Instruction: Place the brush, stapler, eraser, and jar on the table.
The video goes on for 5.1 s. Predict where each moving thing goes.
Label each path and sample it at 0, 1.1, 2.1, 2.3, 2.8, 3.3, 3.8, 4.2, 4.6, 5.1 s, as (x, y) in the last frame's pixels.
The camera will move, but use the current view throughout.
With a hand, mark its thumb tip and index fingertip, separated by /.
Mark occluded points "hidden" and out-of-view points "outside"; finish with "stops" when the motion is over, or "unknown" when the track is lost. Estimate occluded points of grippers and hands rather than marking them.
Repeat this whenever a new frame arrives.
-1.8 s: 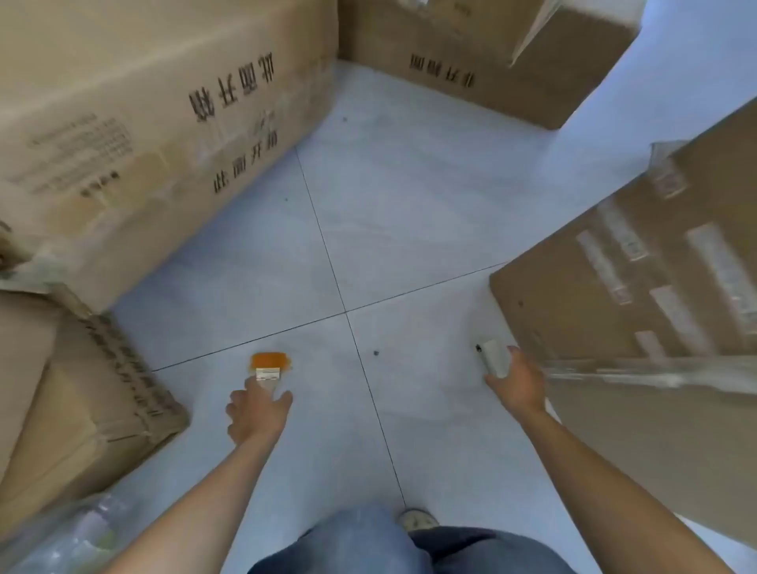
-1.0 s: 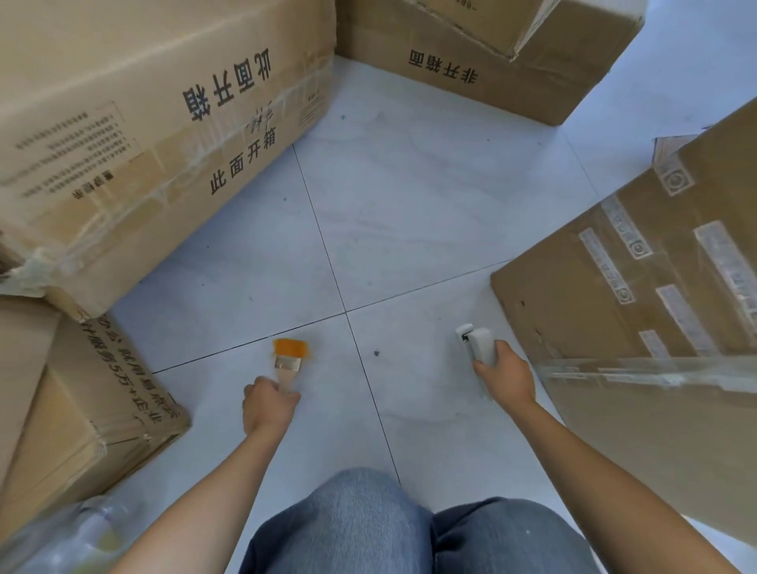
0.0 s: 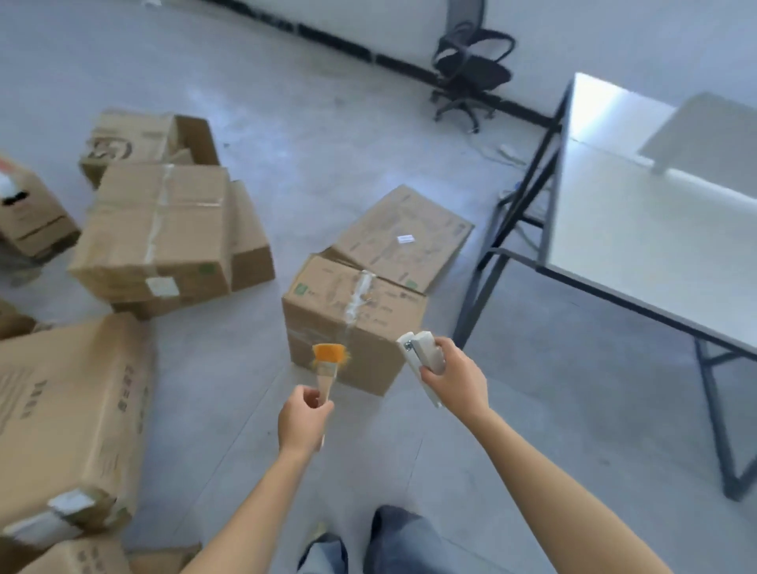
wooden brush with orange bristles: (325, 385) outside outside outside outside outside outside outside stops
light gray stapler: (425, 362) outside outside outside outside outside outside outside outside hidden
left hand: (327, 403)/(322, 402) outside outside outside outside outside outside outside outside outside
right hand: (423, 363)/(431, 340) outside outside outside outside outside outside outside outside outside

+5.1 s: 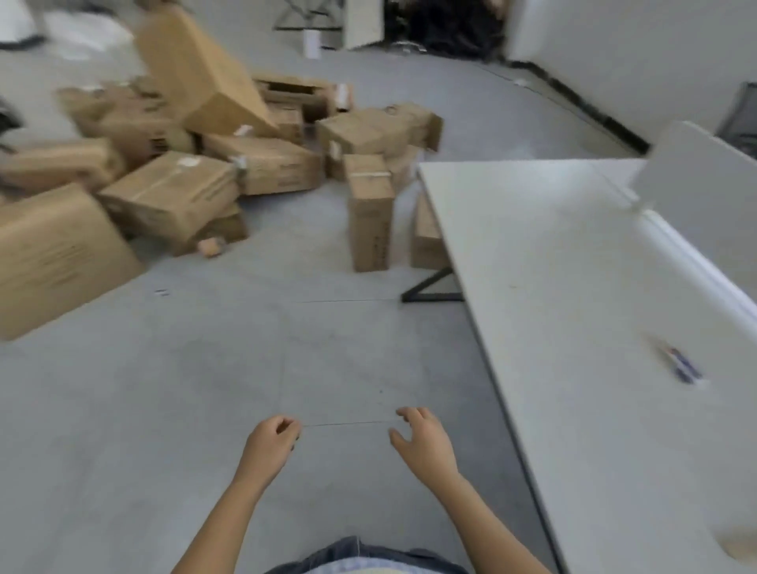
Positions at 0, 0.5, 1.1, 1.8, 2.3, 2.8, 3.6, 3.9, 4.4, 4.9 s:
eraser in blue and white sleeve: (162, 292) (162, 292) (162, 292) (162, 292) (162, 292) (162, 292) (162, 292) (170, 291) (171, 290) (177, 286)
left hand: (297, 424)/(301, 436) (158, 450)/(167, 456) (163, 337)/(170, 340) (107, 240)/(112, 243) (79, 180)/(86, 186) (70, 170)/(75, 173) (165, 282)/(161, 276) (172, 286)/(171, 287) (173, 292)/(173, 284) (177, 292)/(176, 282)
right hand: (391, 419)/(396, 398) (256, 413)/(259, 395) (239, 307)/(242, 300) (175, 226)/(181, 225) (144, 167)/(150, 168) (143, 165)/(150, 168) (219, 237)/(229, 229) (224, 248)/(223, 230) (225, 255)/(225, 235) (217, 256)/(224, 242)

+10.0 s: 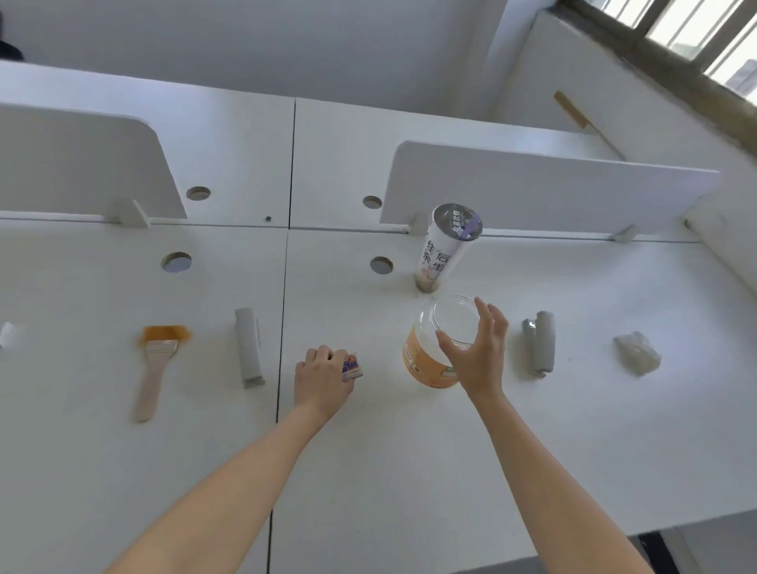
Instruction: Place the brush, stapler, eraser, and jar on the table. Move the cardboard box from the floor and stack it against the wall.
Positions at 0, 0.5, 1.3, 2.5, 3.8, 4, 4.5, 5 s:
eraser in blue and white sleeve: (348, 369) (362, 369) (352, 418) hidden hidden hidden hidden hidden
clear plastic jar with orange label: (441, 343) (467, 332) (467, 373) hidden hidden hidden hidden hidden
left hand: (350, 370)/(342, 351) (345, 374)/(333, 349) outside unknown
right hand: (433, 333)/(470, 300) (441, 337)/(466, 298) (298, 531)/(280, 499) outside unknown

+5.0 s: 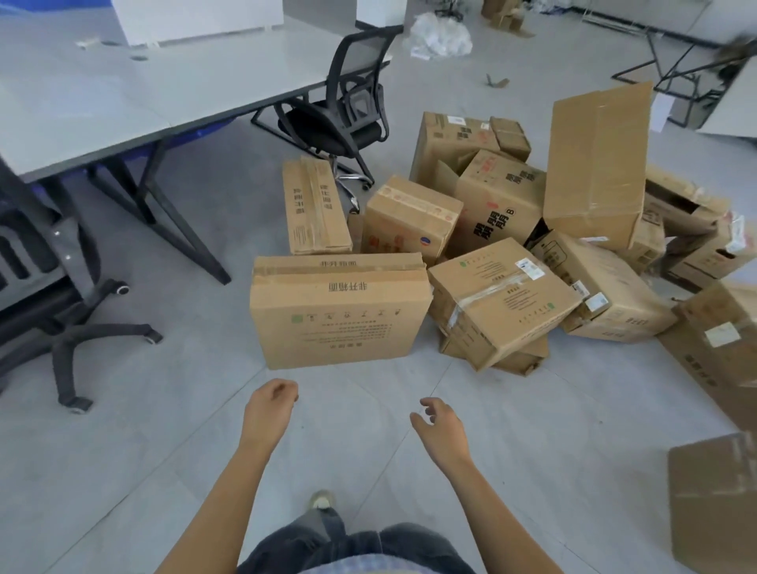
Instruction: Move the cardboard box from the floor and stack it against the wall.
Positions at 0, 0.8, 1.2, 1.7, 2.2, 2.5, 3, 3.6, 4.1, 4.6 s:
long narrow taped cardboard box: (339, 308) (339, 308) (339, 308) (339, 308) (339, 312) (334, 323) (334, 329) (319, 299) (283, 305) (283, 407)
left hand: (291, 387)/(301, 393) (370, 290)/(377, 295) (329, 282)/(335, 285) (289, 246)/(287, 250) (277, 269)/(261, 271) (271, 284)/(253, 285) (263, 283)/(240, 291) (221, 250)/(202, 273) (192, 287)/(176, 323) (296, 508)/(325, 563)
right hand: (413, 410)/(420, 398) (443, 284)/(446, 280) (417, 276)/(420, 276) (397, 249)/(403, 252) (408, 258)/(419, 257) (411, 269)/(424, 268) (412, 275)/(423, 278) (393, 224)/(411, 232) (361, 206)/(375, 208) (300, 233)/(303, 234)

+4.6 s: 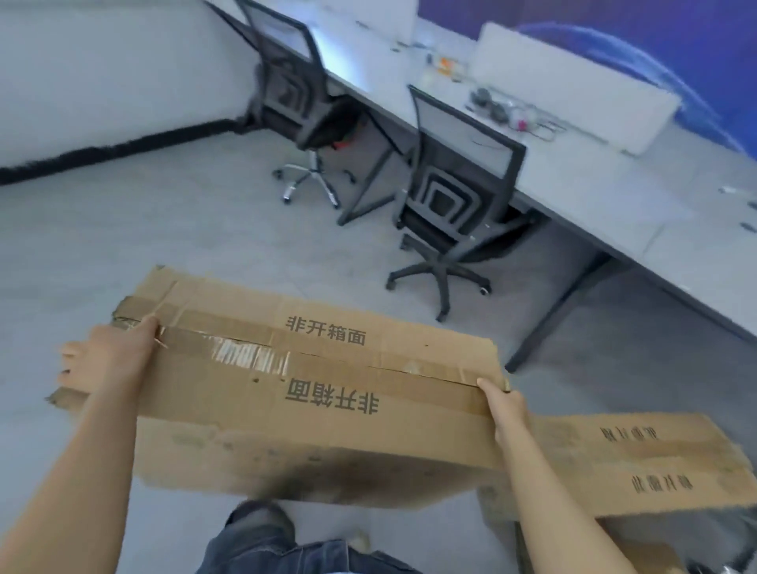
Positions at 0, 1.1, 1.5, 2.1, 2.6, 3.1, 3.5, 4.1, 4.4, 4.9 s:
long narrow taped cardboard box: (313, 385) (3, 362) (23, 285) outside (84, 157) (120, 121) (114, 104) (135, 97) (149, 86) (159, 85)
left hand: (149, 323)/(113, 349) outside outside outside outside outside outside (25, 26)/(13, 48) (49, 17)/(40, 40) (70, 34)/(63, 48)
right hand: (478, 379)/(492, 391) (120, 223)/(150, 236) (101, 139)/(138, 151) (55, 73)/(86, 87) (136, 67)/(165, 81) (168, 39)/(188, 49) (155, 24)/(176, 35) (177, 33)/(195, 44) (190, 26)/(206, 36) (194, 27)/(207, 32)

